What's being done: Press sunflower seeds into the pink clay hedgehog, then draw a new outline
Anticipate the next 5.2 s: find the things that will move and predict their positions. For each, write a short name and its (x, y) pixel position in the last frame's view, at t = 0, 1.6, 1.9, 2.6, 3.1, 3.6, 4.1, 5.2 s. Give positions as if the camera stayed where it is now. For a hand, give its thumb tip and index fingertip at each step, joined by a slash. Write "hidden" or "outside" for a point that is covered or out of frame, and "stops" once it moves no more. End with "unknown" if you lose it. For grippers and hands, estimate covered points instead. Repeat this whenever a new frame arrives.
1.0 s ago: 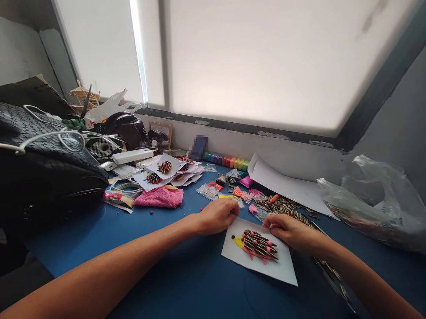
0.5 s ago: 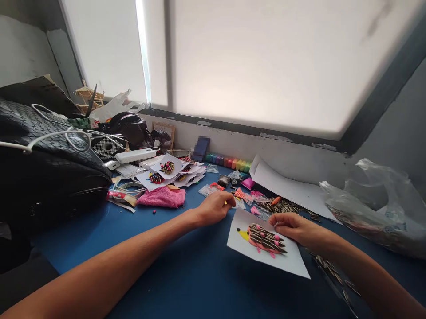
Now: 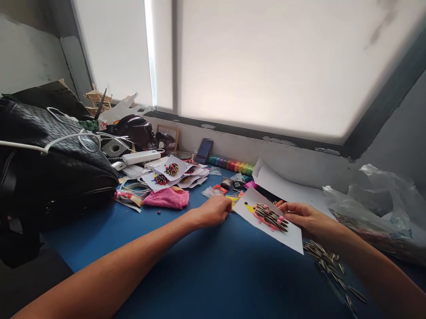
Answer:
paper card with clay and seed hedgehog: (268, 219) hidden (191, 160) (188, 163) stops
left hand: (230, 214)/(231, 212) (264, 258)/(268, 249) (260, 259)/(257, 251) (268, 257)/(264, 251) (267, 261)/(269, 243) (267, 261)/(266, 238) stops

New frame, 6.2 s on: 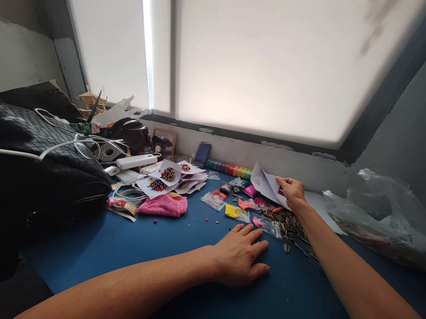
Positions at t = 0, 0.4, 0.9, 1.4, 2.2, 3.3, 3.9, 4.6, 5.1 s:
single white paper sheet: hidden hidden hidden hidden hidden hidden (270, 275) (272, 291) (271, 279)
thin stack of white paper: (286, 196) (287, 196) (265, 207) (267, 214) (260, 201) (271, 214) (272, 230) (268, 199) (284, 201)
left hand: (272, 273)/(269, 247) (270, 249)/(267, 228) (235, 209)/(241, 202) (232, 210)/(235, 198) (232, 196)/(233, 198) unknown

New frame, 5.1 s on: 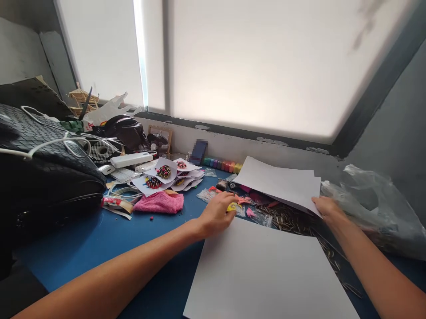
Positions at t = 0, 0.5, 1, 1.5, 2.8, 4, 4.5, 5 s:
single white paper sheet: (266, 270) (267, 273) (265, 274) (261, 264) (265, 254) (243, 252) (239, 250) (238, 246)
thin stack of white paper: (279, 195) (292, 196) stops
left hand: (234, 212)/(240, 203) (244, 229)/(248, 227) (251, 238)/(249, 218) (244, 242)/(245, 222) (220, 204)/(225, 189) (225, 219)/(232, 216) (224, 218)/(229, 212) (224, 220)/(228, 214)

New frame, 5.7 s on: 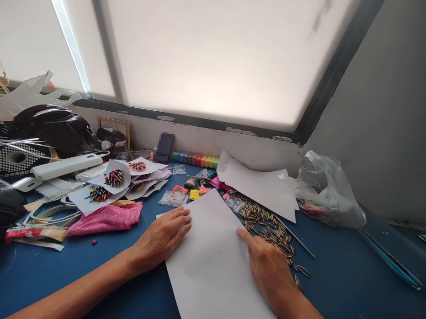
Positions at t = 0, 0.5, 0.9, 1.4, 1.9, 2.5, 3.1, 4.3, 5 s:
single white paper sheet: (213, 253) (214, 255) (212, 253) (223, 250) (226, 264) (217, 266) (248, 211) (254, 185) (269, 170)
left hand: (189, 225)/(193, 222) (189, 226)/(193, 223) (188, 222)/(193, 218) (182, 209)/(183, 193) (185, 221)/(189, 212) (173, 212)/(187, 210) (202, 257)/(211, 228) (234, 259)/(246, 234) (224, 237)/(231, 217)
right hand: (256, 246)/(237, 230) (257, 246)/(238, 230) (258, 247)/(239, 229) (260, 234)/(244, 224) (265, 246)/(256, 256) (260, 248)/(245, 243) (276, 221)/(270, 206) (285, 212)/(286, 222) (289, 211)/(290, 218)

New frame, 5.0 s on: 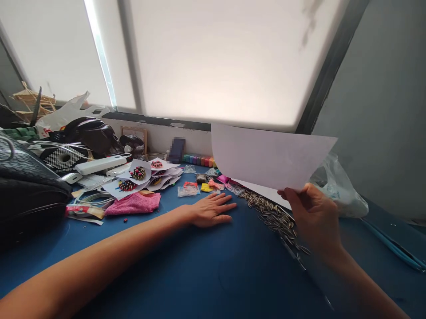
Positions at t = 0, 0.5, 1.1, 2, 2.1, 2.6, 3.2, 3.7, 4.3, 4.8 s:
single white paper sheet: (266, 158) (273, 146) (225, 243) (231, 211) (230, 210) (227, 217) (227, 214) (226, 211) (236, 210) (246, 229)
left hand: (232, 221)/(237, 206) (216, 212)/(222, 199) (201, 227)/(203, 223) (204, 206)/(196, 218) (204, 206)/(190, 218) (205, 207)/(206, 190) (219, 243)/(227, 219) (202, 215)/(212, 216) (225, 203)/(230, 208) (228, 229)/(241, 232)
right hand: (284, 189)/(286, 196) (282, 191)/(283, 197) (255, 246)/(244, 239) (251, 220)/(251, 219) (253, 217)/(256, 212) (251, 227)/(252, 227) (242, 240)/(234, 230) (255, 233)/(241, 222) (259, 223)/(251, 218) (259, 217)/(250, 212)

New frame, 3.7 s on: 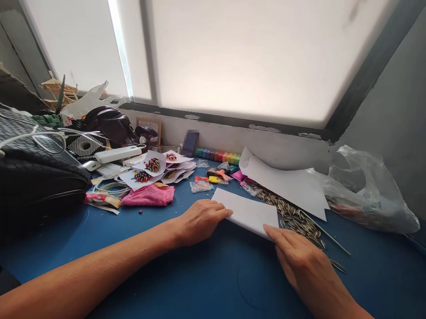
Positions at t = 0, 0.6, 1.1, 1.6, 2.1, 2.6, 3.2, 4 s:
single white paper sheet: (246, 213) (259, 214) (270, 236) (265, 221) (263, 226) (261, 226) (256, 223) (252, 235)
left hand: (218, 214)/(229, 216) (246, 205)/(251, 210) (253, 235)/(268, 241) (246, 194)/(253, 201) (249, 205)/(247, 201) (247, 205)/(246, 204) (244, 203)/(244, 206) (244, 201)/(244, 209)
right hand: (282, 242)/(263, 227) (291, 232)/(277, 225) (289, 226)/(275, 217) (285, 230)/(278, 224) (284, 230)/(272, 222) (282, 230)/(271, 226) (278, 233)/(268, 235) (275, 234)/(264, 234)

